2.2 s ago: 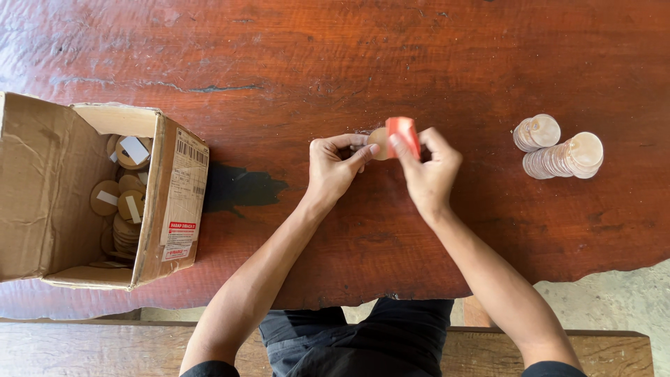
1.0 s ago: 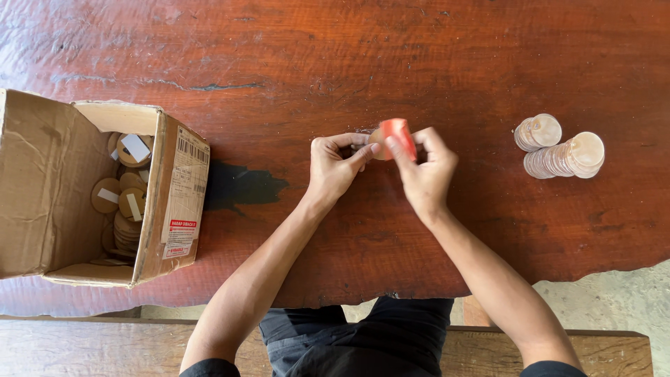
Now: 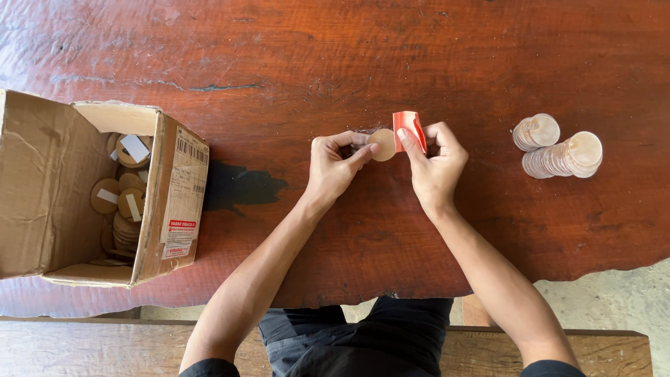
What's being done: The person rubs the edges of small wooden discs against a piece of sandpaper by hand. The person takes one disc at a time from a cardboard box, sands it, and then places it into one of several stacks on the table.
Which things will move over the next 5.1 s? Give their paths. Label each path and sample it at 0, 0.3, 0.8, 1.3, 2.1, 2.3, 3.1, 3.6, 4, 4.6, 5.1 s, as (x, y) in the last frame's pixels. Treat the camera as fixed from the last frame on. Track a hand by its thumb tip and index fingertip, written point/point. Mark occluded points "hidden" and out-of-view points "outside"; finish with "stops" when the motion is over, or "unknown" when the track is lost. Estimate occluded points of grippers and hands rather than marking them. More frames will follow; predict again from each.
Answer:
folded red sandpaper: (409, 131) (400, 134) (407, 132) (389, 140) (388, 141) (409, 129) (408, 130) (404, 133) (404, 133) (390, 140) (403, 132)
right hand: (402, 129)/(414, 140) (392, 132)/(405, 142) (400, 129)/(411, 139) (380, 139)/(393, 146) (379, 139)/(392, 144) (399, 127)/(410, 133) (401, 125)/(411, 129) (397, 129)/(407, 136) (397, 131)/(405, 138) (382, 138)/(392, 142) (396, 129)/(405, 133)

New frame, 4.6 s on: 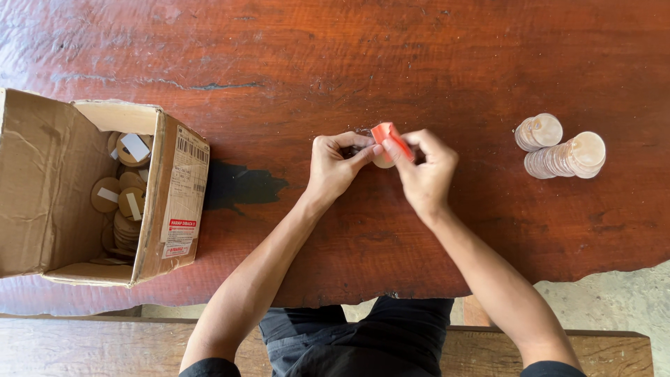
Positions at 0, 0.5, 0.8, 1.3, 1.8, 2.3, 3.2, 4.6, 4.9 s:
folded red sandpaper: (392, 140) (405, 132) (399, 136) (396, 137) (386, 144) (402, 133) (384, 145) (384, 145) (390, 139)
right hand: (384, 138)/(394, 142) (398, 129)/(407, 133) (390, 133)/(401, 138) (389, 135)/(399, 139) (378, 143)/(387, 143) (395, 129)/(404, 132) (379, 145)/(385, 145) (379, 145)/(384, 147) (383, 140)/(391, 139)

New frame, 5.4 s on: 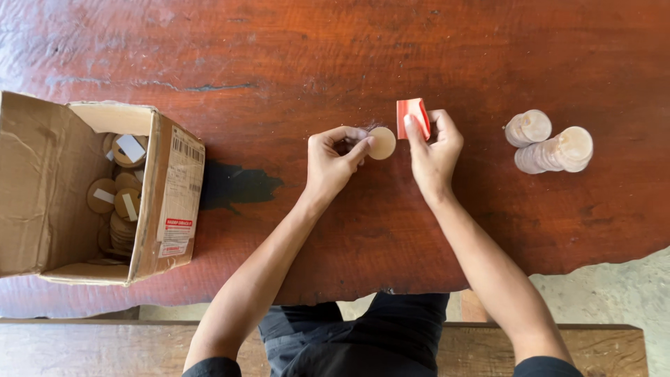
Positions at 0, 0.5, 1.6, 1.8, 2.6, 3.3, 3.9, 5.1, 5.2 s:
folded red sandpaper: (412, 118) (405, 125) (409, 119) (406, 123) (404, 130) stops
small wooden disc: (380, 142) (519, 104) (538, 131) stops
left hand: (372, 140)/(370, 138) (505, 104)/(513, 105) (183, 97)/(182, 110) (83, 191)/(107, 200) (111, 215)/(136, 191) (122, 222)/(134, 214) (92, 187)/(99, 185) (69, 210)/(89, 188) (76, 184)/(84, 187)
right hand: (412, 117)/(416, 123) (404, 123)/(412, 122) (412, 112)/(425, 139) (404, 121)/(414, 140) (402, 127)/(409, 141) stops

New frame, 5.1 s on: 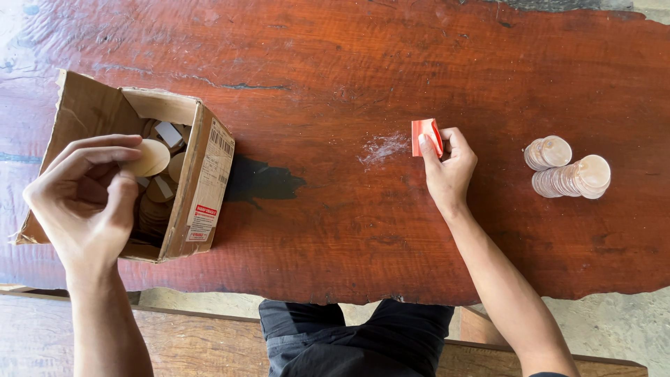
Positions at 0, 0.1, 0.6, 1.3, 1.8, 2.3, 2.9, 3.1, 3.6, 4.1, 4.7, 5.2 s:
folded red sandpaper: (426, 137) (426, 137) (426, 137) (441, 131) (441, 132) (413, 153) (419, 151) (414, 153) (405, 158) (423, 148) (419, 150) (417, 149)
small wooden disc with white sticker: (148, 157) (147, 160) (147, 160) (308, 161) (394, 161) (386, 143) (391, 148) (389, 147) (388, 146) (384, 143) (390, 148) (389, 148)
left hand: (122, 176)/(141, 158) (130, 153)/(137, 156) (142, 156)/(121, 142) (326, 174)/(315, 152) (398, 173)/(395, 144) (387, 150)/(387, 130) (392, 157)/(390, 160) (391, 156)/(388, 160) (389, 154)/(387, 160) (384, 151)/(383, 156) (389, 156)/(387, 161) (388, 156)/(387, 161)
right hand: (424, 135)/(430, 149) (425, 134)/(430, 149) (424, 135)/(432, 151) (435, 131)/(444, 143) (436, 132)/(442, 134) (408, 152)/(414, 146) (414, 150)/(415, 156) (406, 154)/(408, 162) (398, 158)/(401, 170) (417, 148)/(417, 162) (412, 149)/(413, 164) (411, 149)/(412, 163)

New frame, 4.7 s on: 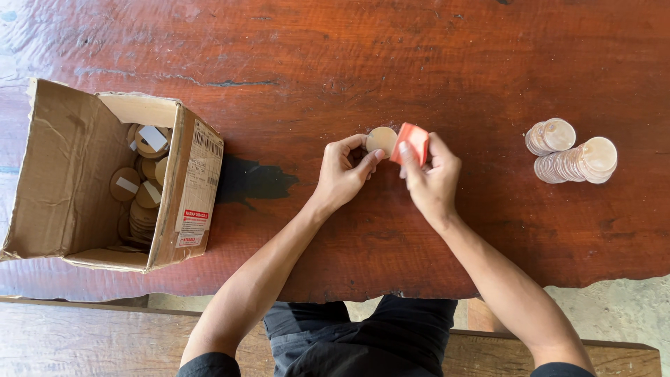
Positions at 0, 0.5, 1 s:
folded red sandpaper: (411, 143) (410, 143) (396, 150)
right hand: (404, 143)/(406, 158) (404, 142)/(406, 157) (390, 151)/(395, 166)

